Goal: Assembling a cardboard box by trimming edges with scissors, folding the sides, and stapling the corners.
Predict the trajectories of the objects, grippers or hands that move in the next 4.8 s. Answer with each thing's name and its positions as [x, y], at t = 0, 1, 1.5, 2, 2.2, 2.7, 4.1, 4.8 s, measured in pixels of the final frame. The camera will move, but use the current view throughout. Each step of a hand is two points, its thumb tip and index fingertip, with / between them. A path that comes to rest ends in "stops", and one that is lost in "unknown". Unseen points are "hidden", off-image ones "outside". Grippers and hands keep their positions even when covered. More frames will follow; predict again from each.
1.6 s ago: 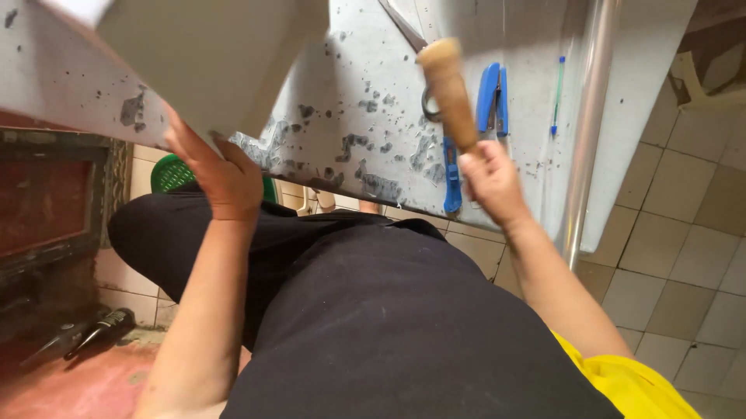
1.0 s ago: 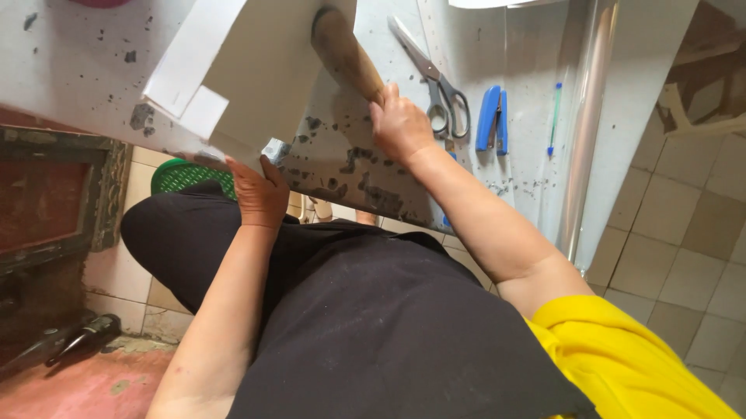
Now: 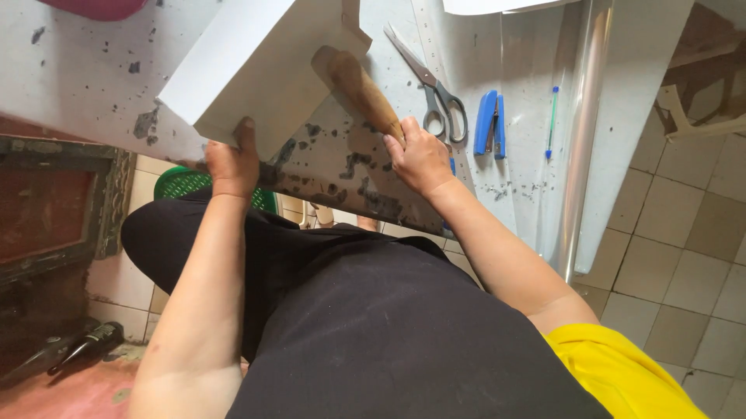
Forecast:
white cardboard box: [268, 70] [274, 66] [278, 63] [251, 36] [261, 38] [300, 86] [312, 85] [343, 86]
wooden pestle: [361, 93] [315, 107] [354, 41] [466, 90] [503, 96] [474, 75] stops
large white cardboard sheet: [501, 6] [501, 6] [501, 6] [501, 6] [501, 6] outside outside outside
right hand: [385, 139]/[402, 136] [358, 151]/[360, 124] [376, 102]/[390, 75] [465, 142]/[481, 122] [494, 145]/[510, 127] [472, 14]/[469, 27] [384, 155]/[399, 121] [542, 27]/[563, 37]

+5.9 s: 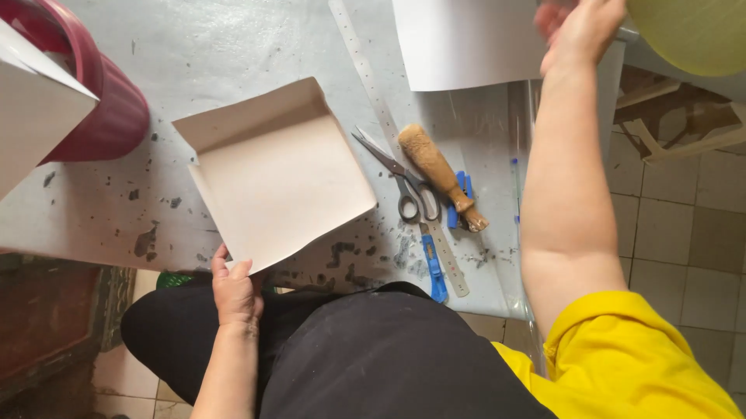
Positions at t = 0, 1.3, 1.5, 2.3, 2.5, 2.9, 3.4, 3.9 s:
white cardboard box: [280, 177] [227, 221] [256, 202] [304, 220] [306, 216] [308, 212] [300, 223] [297, 229]
large white cardboard sheet: [472, 41] [311, 151] [295, 109] [264, 114] [223, 193] [222, 196] [207, 198] [199, 204]
left hand: [250, 261]/[229, 241] [187, 330]/[192, 299] [201, 302]/[196, 285] [251, 266]/[253, 264] [210, 285]/[212, 280] [192, 287]/[173, 292] [202, 277]/[215, 273] [213, 275]/[231, 272]
right hand: outside [336, 275]/[338, 268] [342, 294]/[340, 261] [392, 215]/[381, 191] [405, 207]/[389, 185] [405, 206]/[390, 182] [387, 226]/[397, 204] [389, 179]/[393, 165]

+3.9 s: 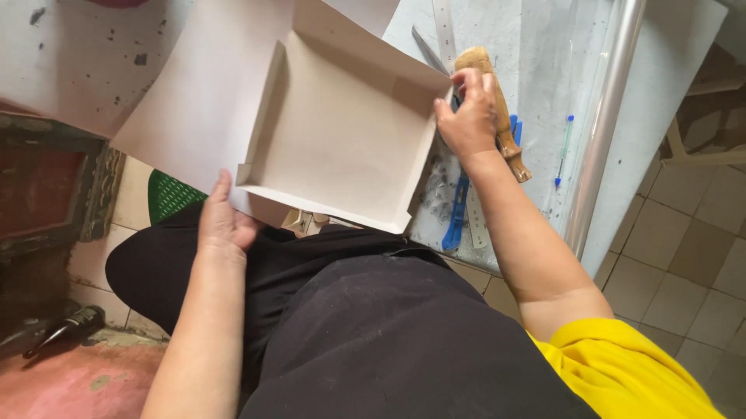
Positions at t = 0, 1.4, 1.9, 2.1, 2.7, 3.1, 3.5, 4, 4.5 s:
white cardboard box: [344, 126] [373, 145] [356, 153] stops
large white cardboard sheet: [216, 87] [232, 85] [220, 88] [237, 82] [262, 84] [271, 85] [283, 43] [326, 31] [325, 30]
left hand: [226, 168]/[244, 171] [249, 165]/[239, 172] [257, 168]/[250, 175] [264, 168]/[254, 182] [279, 187]/[281, 187] [289, 173]/[292, 194] [247, 96]/[247, 103] [233, 96]/[237, 97] [244, 114]/[252, 118]
right hand: [443, 101]/[453, 85] [476, 117]/[477, 125] [418, 30]/outside unknown

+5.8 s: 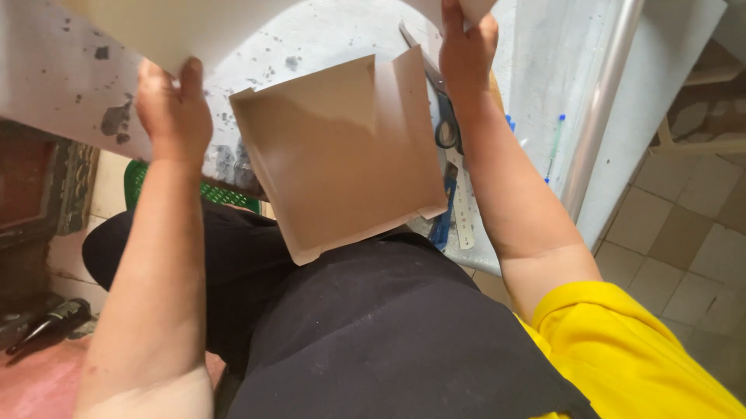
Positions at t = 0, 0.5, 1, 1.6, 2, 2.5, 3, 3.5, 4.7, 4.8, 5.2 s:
grey-handled scissors: [443, 105] [443, 105] [443, 105] [472, 128] [424, 210] [378, 186] [368, 198] [361, 197] [350, 204] [344, 190] [336, 187]
large white cardboard sheet: [233, 17] outside outside [269, 19] [299, 27] [364, 59] [349, 65] [377, 77] [376, 81] [369, 88] [370, 89]
left hand: [192, 64]/[187, 65] [241, 6]/outside [255, 50]/[215, 61] [232, 30]/[211, 39] [243, 29]/[214, 22] [277, 87]/[262, 84] [276, 99]/[252, 92] [296, 102]/[281, 115] [286, 116]/[290, 129] [292, 128]/[295, 140] [283, 123]/[288, 136]

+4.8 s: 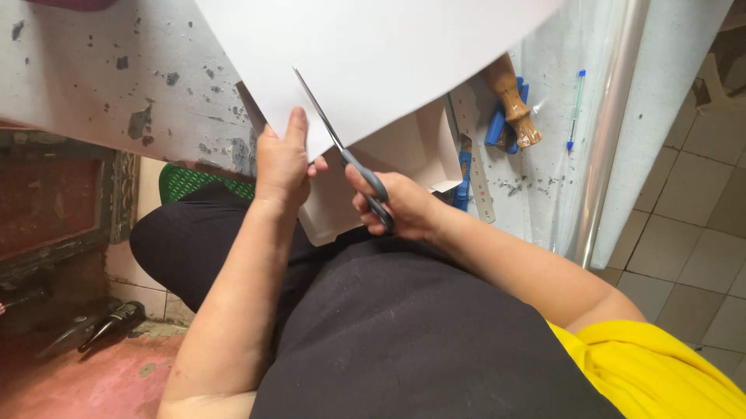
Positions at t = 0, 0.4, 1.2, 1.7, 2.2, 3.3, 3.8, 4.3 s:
grey-handled scissors: [346, 155] [340, 153] [323, 145] [309, 118] [308, 121] [503, 9] [508, 6] [515, 2]
large white cardboard sheet: [367, 56] [370, 58] [382, 69] [403, 61] [386, 59] [425, 47] hidden hidden
white cardboard strip: hidden hidden hidden hidden hidden [237, 123] [261, 113] [282, 96]
left hand: [296, 104]/[301, 118] [287, 102]/[296, 117] [256, 88]/[263, 91] [261, 98]/[273, 108] [262, 97]/[271, 105] [255, 140]/[255, 142] [276, 137]/[265, 132] [322, 118]/[293, 113]
right hand: [345, 165]/[357, 202] [331, 164]/[355, 196] [333, 151]/[343, 186] [320, 114]/[314, 172] [303, 117]/[315, 164] [508, 42]/[526, 44] unknown

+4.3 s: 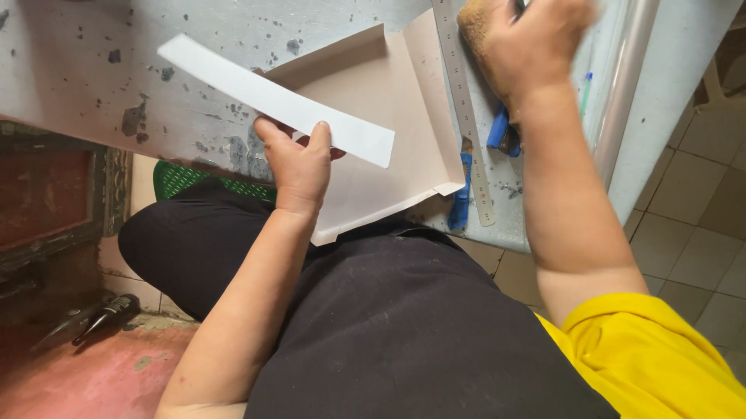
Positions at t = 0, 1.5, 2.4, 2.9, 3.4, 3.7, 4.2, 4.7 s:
white cardboard box: [361, 122] [361, 122] [337, 112] [340, 125] [348, 89] stops
white cardboard strip: [280, 102] [351, 49] [334, 29] [340, 39] [348, 35] [347, 46] [340, 79] [343, 152]
left hand: [320, 125]/[290, 120] [294, 65]/[295, 66] [271, 66]/[274, 56] [317, 56]/[311, 48] [347, 36]/[344, 31] [336, 43]/[331, 46] [325, 49]/[335, 61] [366, 165]/[362, 121]
right hand: [461, 0]/[476, 29] [417, 47]/[428, 62] [399, 27]/[410, 35] [370, 43]/[384, 48] [364, 73]/[366, 53] [369, 61]/[358, 31] [349, 67]/[343, 54] [374, 81]/[362, 88]

